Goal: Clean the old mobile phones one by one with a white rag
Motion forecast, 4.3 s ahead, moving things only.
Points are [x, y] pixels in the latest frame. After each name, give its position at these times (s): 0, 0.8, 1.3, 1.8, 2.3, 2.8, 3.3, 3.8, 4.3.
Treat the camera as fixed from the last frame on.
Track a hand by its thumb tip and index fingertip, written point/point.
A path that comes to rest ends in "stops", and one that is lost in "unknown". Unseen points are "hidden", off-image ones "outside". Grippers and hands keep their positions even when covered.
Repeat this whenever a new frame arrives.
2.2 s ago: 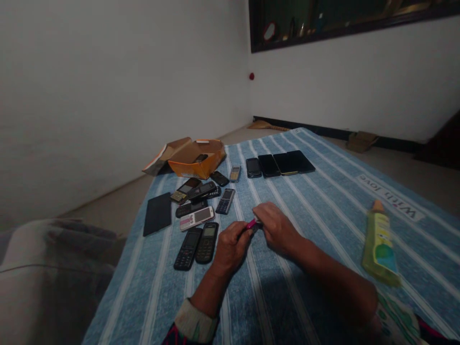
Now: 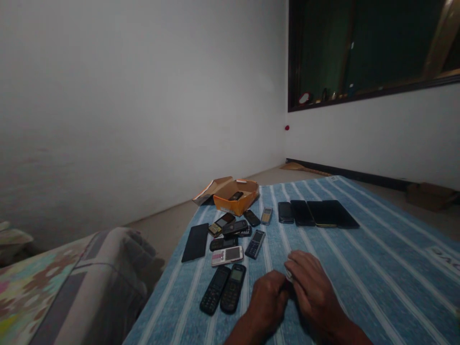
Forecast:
pink mobile phone: [289, 278] [286, 274] [289, 272] [295, 266] [290, 269] [290, 273] [286, 279] [299, 271] hidden
small white rag: [290, 275] [288, 276] [293, 268] [308, 251] [298, 265] [296, 265] [289, 274] [309, 259] [293, 277]
left hand: [284, 294]/[288, 297] [286, 282]/[292, 281] [289, 281]/[294, 281] [293, 280]/[296, 277] [290, 280]/[295, 277] [291, 283]/[296, 282] [289, 284]/[293, 292] [294, 285]/[297, 284] [294, 286]/[299, 290]
right hand: [299, 277]/[284, 268] [298, 280]/[281, 273] [302, 271]/[285, 268] [313, 255]/[302, 244] [305, 261]/[293, 262] [298, 263]/[290, 264] [294, 272]/[284, 270] [307, 255]/[303, 254] [302, 272]/[288, 265]

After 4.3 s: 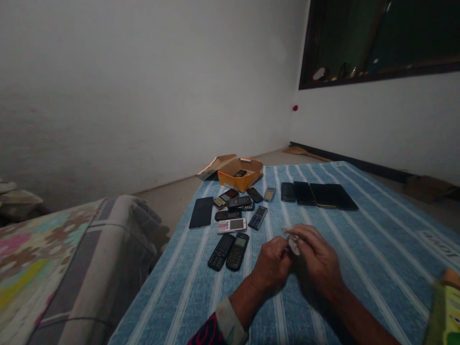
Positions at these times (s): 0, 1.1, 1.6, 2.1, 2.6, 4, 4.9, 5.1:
pink mobile phone: hidden hidden [291, 237] [282, 239] hidden [280, 243] [289, 243] [290, 240]
small white rag: [293, 244] [292, 242] [301, 240] [290, 239] [274, 254] [296, 239] [305, 239] [313, 238]
left hand: [291, 252]/[295, 256] [287, 252]/[290, 255] [286, 248]/[289, 248] [287, 248]/[288, 245] [275, 252]/[277, 254] [272, 250]/[275, 250] [284, 246]/[282, 248] [287, 242]/[283, 243]
right hand: [302, 241]/[289, 235] [297, 240]/[287, 236] [300, 230]/[292, 231] [293, 238]/[286, 232] [276, 252]/[271, 251] [297, 229]/[292, 238] [307, 229]/[299, 231] [317, 226]/[310, 229]

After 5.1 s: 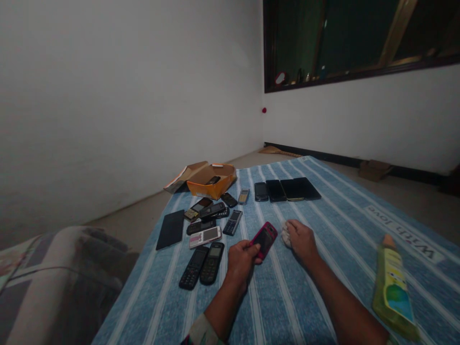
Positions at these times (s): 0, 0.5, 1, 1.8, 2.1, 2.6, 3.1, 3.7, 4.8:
pink mobile phone: [263, 242] [263, 219] [265, 212] stops
small white rag: [286, 235] [289, 232] [288, 235] [288, 236] [288, 236] [289, 239] [287, 237] [267, 245] [264, 248]
left hand: [261, 245]/[258, 247] [262, 218]/[258, 224] [267, 217]/[261, 216] [270, 219]/[269, 219] [269, 224]/[262, 220] [267, 245]/[262, 242] [266, 251]/[262, 248] [272, 259]/[273, 250] [267, 250]/[263, 249]
right hand: [288, 223]/[283, 227] [291, 222]/[285, 225] [289, 224]/[285, 228] [289, 226]/[285, 227] [289, 226]/[286, 227] [290, 228]/[286, 229] [288, 227]/[288, 221] [268, 241]/[266, 243] [268, 250]/[262, 247]

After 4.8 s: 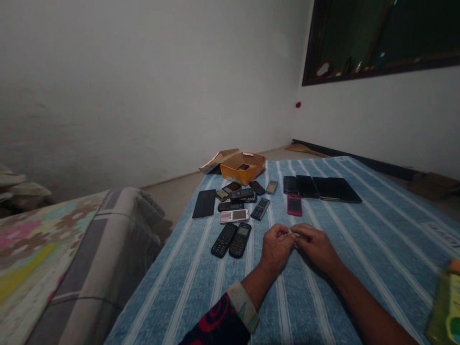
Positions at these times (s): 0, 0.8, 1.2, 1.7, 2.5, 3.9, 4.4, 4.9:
small white rag: [291, 235] [295, 234] [294, 231] [308, 230] [309, 225] [286, 233] [290, 231] [291, 233]
dark keypad phone with silver trim: [260, 209] [260, 209] [262, 205] [285, 226] [285, 234] [277, 238] [279, 237] [281, 237]
left hand: [294, 237]/[289, 235] [266, 218]/[266, 207] [262, 213]/[259, 208] [281, 240]/[276, 218] [279, 247]/[279, 222] [273, 249]/[272, 240] stops
right hand: [294, 238]/[288, 234] [297, 233]/[290, 225] [296, 232]/[290, 225] [305, 222]/[302, 216] [308, 222]/[306, 216] [291, 243]/[280, 235] [294, 241]/[284, 234] [299, 244]/[285, 234]

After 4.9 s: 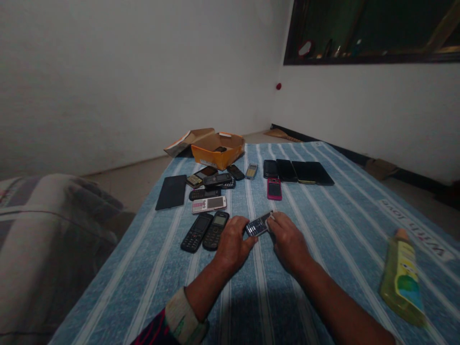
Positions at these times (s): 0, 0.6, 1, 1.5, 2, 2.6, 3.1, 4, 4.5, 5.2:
small white rag: [270, 220] [258, 230] [252, 226] [250, 230] [249, 230] [253, 227] [250, 228] [257, 233] [251, 225] [251, 225]
right hand: [278, 230]/[264, 222] [263, 240]/[252, 232] [256, 236]/[248, 229] [256, 233]/[247, 228] [254, 233]/[247, 229] [256, 240]/[249, 233] [252, 237]/[247, 231] [261, 243]/[255, 236] [254, 233]/[249, 229] [253, 236]/[246, 230]

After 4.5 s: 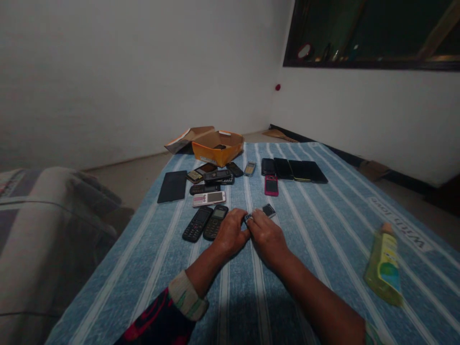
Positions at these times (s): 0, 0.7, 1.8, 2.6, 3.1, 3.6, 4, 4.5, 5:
small white rag: [248, 218] [249, 219] [252, 218] [264, 216] [266, 217] [267, 218] [257, 218] [251, 220] [250, 220]
right hand: [251, 226]/[246, 222] [250, 228]/[244, 223] [255, 224]/[250, 220] [267, 221]/[258, 218] [271, 220]/[261, 218] [275, 219]/[264, 218] [263, 224]/[253, 220] [260, 227]/[250, 220] [253, 230]/[245, 227]

